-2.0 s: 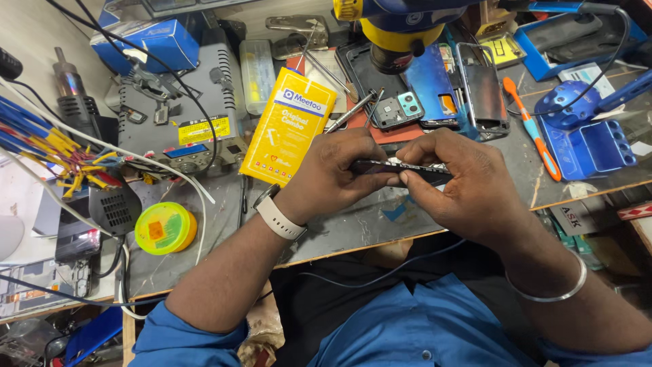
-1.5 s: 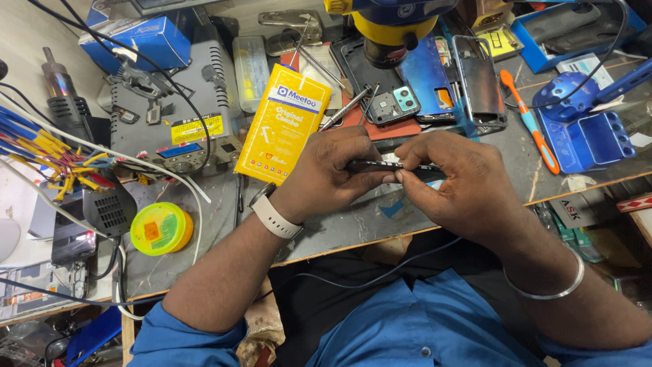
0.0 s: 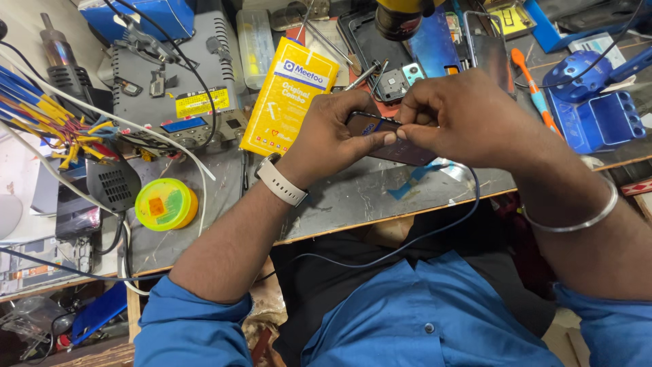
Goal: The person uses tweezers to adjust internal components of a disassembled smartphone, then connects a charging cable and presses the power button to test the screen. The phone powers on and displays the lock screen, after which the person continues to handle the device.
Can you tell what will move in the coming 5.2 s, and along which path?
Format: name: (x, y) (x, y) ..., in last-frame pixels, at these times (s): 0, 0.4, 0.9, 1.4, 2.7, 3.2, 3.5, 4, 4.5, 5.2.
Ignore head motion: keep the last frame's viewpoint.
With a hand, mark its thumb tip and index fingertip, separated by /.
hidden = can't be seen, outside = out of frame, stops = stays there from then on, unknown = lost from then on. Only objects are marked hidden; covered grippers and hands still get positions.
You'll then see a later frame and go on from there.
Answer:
disassembled black smartphone: (392, 143) (394, 142) (398, 140) (394, 144) (377, 144) (372, 146) (375, 151) (384, 150) (381, 139) (377, 137)
dark blue charging cable: (410, 244) (409, 242) (411, 243) (409, 239) (408, 248) (408, 253) (407, 262) (410, 256) (406, 249) (401, 240)
left hand: (394, 143)/(372, 122) (392, 139)/(375, 118) (390, 136)/(375, 120) (385, 139)/(370, 121) (368, 138)/(349, 126) (364, 139)/(347, 128) (368, 143)/(348, 133) (377, 143)/(361, 129) (371, 131)/(350, 122) (368, 128)/(348, 121)
right hand: (404, 136)/(411, 124) (402, 134)/(411, 122) (399, 132)/(408, 122) (441, 150)/(428, 125) (443, 150)/(410, 145) (437, 157)/(403, 145) (439, 164)/(403, 148) (447, 149)/(412, 145) (441, 143)/(412, 136) (434, 162)/(412, 129)

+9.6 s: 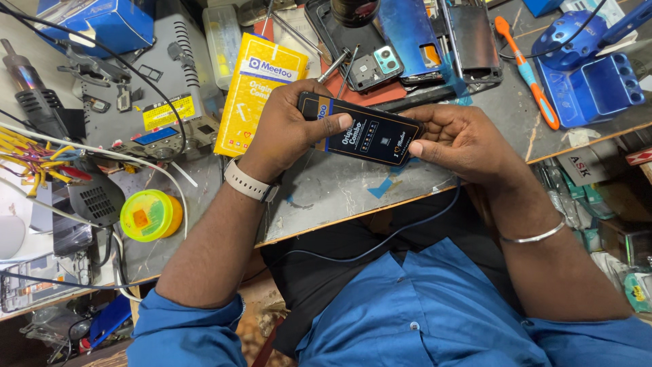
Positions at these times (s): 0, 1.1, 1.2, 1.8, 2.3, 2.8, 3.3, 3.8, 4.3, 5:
dark blue charging cable: (393, 234) (400, 238) (398, 239) (397, 236) (397, 240) (398, 235) (406, 242) (393, 243) (398, 239) (396, 228)
right hand: (415, 149)/(396, 119) (416, 155)/(397, 125) (415, 156)/(397, 125) (411, 154)/(394, 125) (414, 153)/(398, 126) (481, 225)/(470, 207) (440, 122)/(447, 92) (429, 144)/(440, 116) (428, 207)/(437, 186) (453, 123)/(422, 99)

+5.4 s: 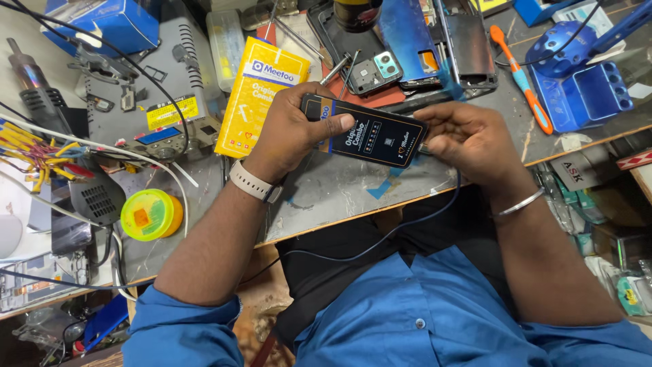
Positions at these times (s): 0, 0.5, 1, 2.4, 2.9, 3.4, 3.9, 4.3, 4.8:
disassembled black smartphone: (365, 131) (379, 141) (382, 123) (372, 164) (372, 171) (371, 164) (373, 168) (373, 167) (361, 141)
dark blue charging cable: (397, 227) (399, 228) (372, 227) (359, 235) (361, 235) (360, 237) (360, 237) (361, 237) (367, 234)
left hand: (352, 124)/(335, 117) (366, 149)/(349, 130) (357, 136)/(332, 68) (360, 158)/(380, 121) (358, 168)/(383, 133) (357, 160)/(377, 121) (361, 143)/(375, 128) (360, 136)/(373, 123) (337, 113)/(348, 95)
right hand: (433, 141)/(420, 115) (414, 163)/(405, 142) (439, 156)/(423, 136) (398, 126)/(387, 125) (392, 111)/(391, 121) (391, 130)/(385, 125) (385, 133)/(384, 129) (384, 134)/(383, 125) (400, 152)/(390, 128)

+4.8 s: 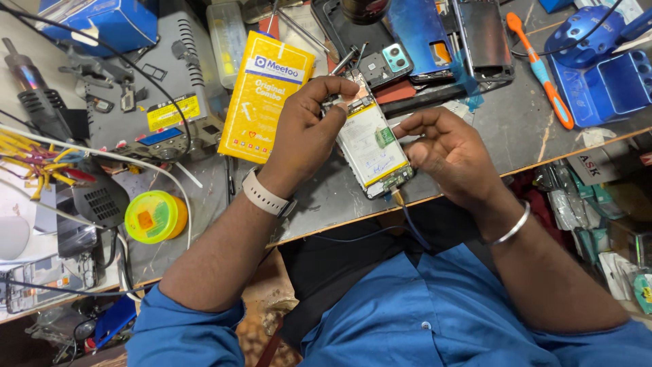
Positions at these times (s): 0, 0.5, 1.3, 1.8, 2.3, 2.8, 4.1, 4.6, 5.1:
disassembled black smartphone: (369, 138) (344, 127) (363, 136) (375, 142) (382, 130) (386, 149) (391, 153) stops
dark blue charging cable: (375, 233) (371, 242) (372, 239) (373, 237) (377, 232) (381, 234) (394, 231) stops
left hand: (344, 108)/(355, 90) (321, 94)/(335, 78) (345, 101)/(357, 85) (360, 111)/(371, 85) (357, 127)/(347, 46) (370, 160)/(362, 106) (371, 150)/(364, 127) stops
right hand: (409, 149)/(398, 123) (506, 112)/(444, 97) (414, 152)/(407, 122) (388, 189)/(389, 122) (378, 194)/(395, 115) (414, 197)/(384, 129) (398, 140)/(388, 142) (392, 141)/(387, 143) (393, 142)/(386, 142)

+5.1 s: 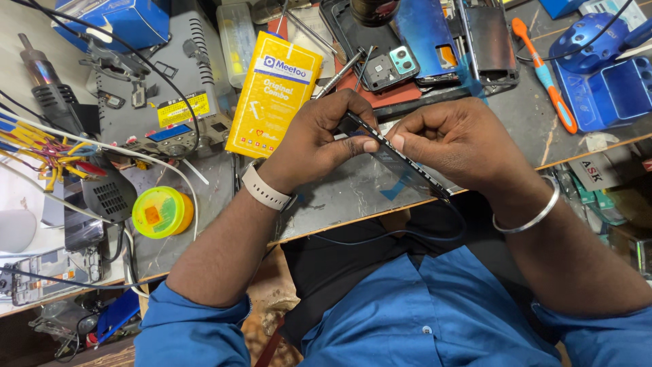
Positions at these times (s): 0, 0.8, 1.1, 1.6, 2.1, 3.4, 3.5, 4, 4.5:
disassembled black smartphone: (397, 155) (398, 155) (398, 153) (388, 140) (388, 138) (393, 152) stops
left hand: (377, 150)/(369, 128) (378, 148)/(369, 125) (377, 146)/(368, 124) (370, 127)/(362, 107) (370, 122)/(363, 104) (369, 138)/(364, 122) stops
right hand: (398, 143)/(391, 143) (399, 141)/(391, 141) (404, 134)/(394, 136) (468, 112)/(433, 127) (443, 132)/(420, 134) (409, 132)/(396, 134) (400, 135)/(388, 136) (393, 135)/(390, 140) (390, 135)/(389, 142)

